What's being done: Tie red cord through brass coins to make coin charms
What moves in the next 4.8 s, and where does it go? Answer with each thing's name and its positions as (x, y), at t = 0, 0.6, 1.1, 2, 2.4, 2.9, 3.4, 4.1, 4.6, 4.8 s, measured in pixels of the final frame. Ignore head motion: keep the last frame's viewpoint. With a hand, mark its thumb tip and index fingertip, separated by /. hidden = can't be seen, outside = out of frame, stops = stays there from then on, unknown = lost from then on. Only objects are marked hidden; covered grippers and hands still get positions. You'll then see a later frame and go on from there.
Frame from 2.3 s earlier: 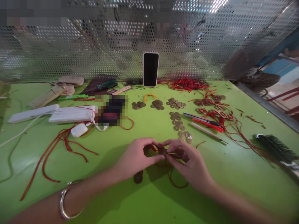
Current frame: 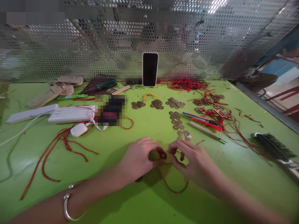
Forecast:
brass coins strung on red cord: (163, 156) (161, 150) (161, 149) (162, 151) (162, 152) (161, 151) (162, 155) (165, 161) (161, 165) (162, 165)
left hand: (165, 161)/(163, 156) (164, 152)/(162, 147) (163, 151)/(161, 146) (166, 155)/(163, 150) (165, 156)/(163, 152) (165, 157)/(162, 150) (166, 160)/(163, 154) (171, 167)/(169, 161) (171, 174)/(166, 164) (169, 176)/(166, 165)
right hand: (174, 156)/(168, 156) (163, 165)/(158, 165) (168, 161)/(165, 163) (169, 154)/(166, 149) (168, 157)/(158, 150) (173, 152)/(167, 148) (235, 128)/(234, 125) (172, 162)/(160, 149) (197, 156)/(189, 160) (199, 160)/(191, 162)

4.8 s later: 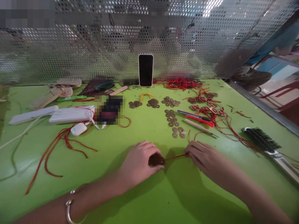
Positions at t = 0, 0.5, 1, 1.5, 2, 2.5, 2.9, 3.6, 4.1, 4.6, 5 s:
brass coins strung on red cord: (157, 160) (156, 161) (158, 159) (156, 156) (162, 154) (165, 157) (165, 159) (168, 155) (172, 159) (167, 162) (168, 164)
left hand: (164, 169)/(161, 159) (159, 164)/(161, 158) (161, 162)/(162, 156) (158, 162)/(160, 151) (160, 156)/(162, 148) (165, 161)/(164, 149) (165, 161)/(165, 151) (164, 159)/(165, 144) (165, 160)/(167, 146) (166, 163)/(168, 150) (169, 170)/(168, 156)
right hand: (191, 153)/(184, 156) (164, 162)/(165, 160) (167, 155)/(164, 162) (171, 157)/(167, 155) (175, 159)/(173, 153) (177, 163)/(176, 157) (178, 165)/(176, 158) (181, 164)/(182, 156) (184, 166)/(185, 158) (180, 171)/(182, 163) (181, 173)/(181, 164)

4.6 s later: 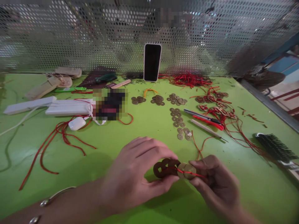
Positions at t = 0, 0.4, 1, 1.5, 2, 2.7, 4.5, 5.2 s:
brass coins strung on red cord: (174, 169) (176, 172) (179, 166) (178, 169) (171, 171) (175, 169) (167, 160) (165, 159)
left hand: (175, 172)/(177, 158) (178, 181)/(178, 165) (172, 171)/(180, 149) (175, 179)/(183, 160) (179, 183)/(176, 163) (176, 174)/(183, 161) (170, 166)/(171, 157) (166, 167)/(171, 158)
right hand: (188, 180)/(190, 170) (189, 182)/(189, 171) (194, 175)/(197, 167) (190, 177)/(193, 167) (184, 179)/(187, 170) (183, 177)/(183, 169) (178, 168)/(178, 164) (177, 167)/(178, 163)

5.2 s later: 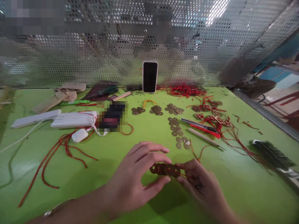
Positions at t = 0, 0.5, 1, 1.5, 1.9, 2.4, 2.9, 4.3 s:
brass coins strung on red cord: (165, 169) (165, 168) (165, 167) (157, 157) (157, 158) (161, 157) (164, 156) (161, 159)
right hand: (178, 178)/(178, 173) (178, 175)/(177, 171) (176, 173)/(174, 168) (169, 165)/(165, 158) (170, 164)/(167, 159) (173, 164)/(171, 159) (176, 163)/(174, 158) (177, 166)/(169, 160)

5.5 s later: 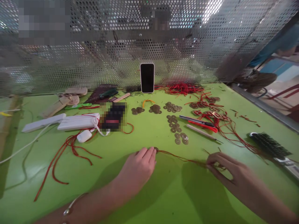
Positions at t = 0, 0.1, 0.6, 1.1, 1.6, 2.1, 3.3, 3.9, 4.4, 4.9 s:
brass coins strung on red cord: (155, 150) (156, 151) (148, 154) (148, 154) (146, 152) (147, 152) stops
left hand: (151, 161)/(156, 152) (146, 163)/(155, 153) (135, 163)/(145, 161) (144, 162)/(146, 161) (144, 168)/(146, 166) (144, 170)/(147, 168) (144, 169)/(147, 167) (144, 165)/(145, 164) (145, 162)/(147, 161) (146, 161)/(148, 160)
right hand: (208, 166)/(206, 166) (211, 170)/(207, 169) (193, 177)/(192, 176) (176, 150)/(175, 146) (171, 143)/(169, 141) (167, 141)/(165, 139) (165, 146)/(163, 145) (162, 159)/(157, 159) (158, 167)/(155, 163) (156, 171)/(153, 173)

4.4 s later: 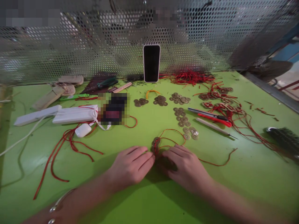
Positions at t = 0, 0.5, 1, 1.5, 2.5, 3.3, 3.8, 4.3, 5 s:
brass coins strung on red cord: (156, 149) (156, 149) (154, 149) (155, 149) (156, 148) (156, 146) (159, 149) (162, 151) (158, 149)
left hand: (152, 159)/(154, 158) (153, 158)/(154, 156) (153, 158)/(154, 156) (154, 159)/(154, 158) (152, 159)/(152, 158) (150, 157)/(152, 157) (150, 160)/(155, 160) (160, 161)/(164, 153) (158, 155)/(163, 153)
right hand: (166, 164)/(161, 159) (163, 168)/(160, 169) (158, 162)/(158, 170) (163, 167)/(159, 168) (157, 164)/(156, 169) (206, 184)/(201, 190) unknown

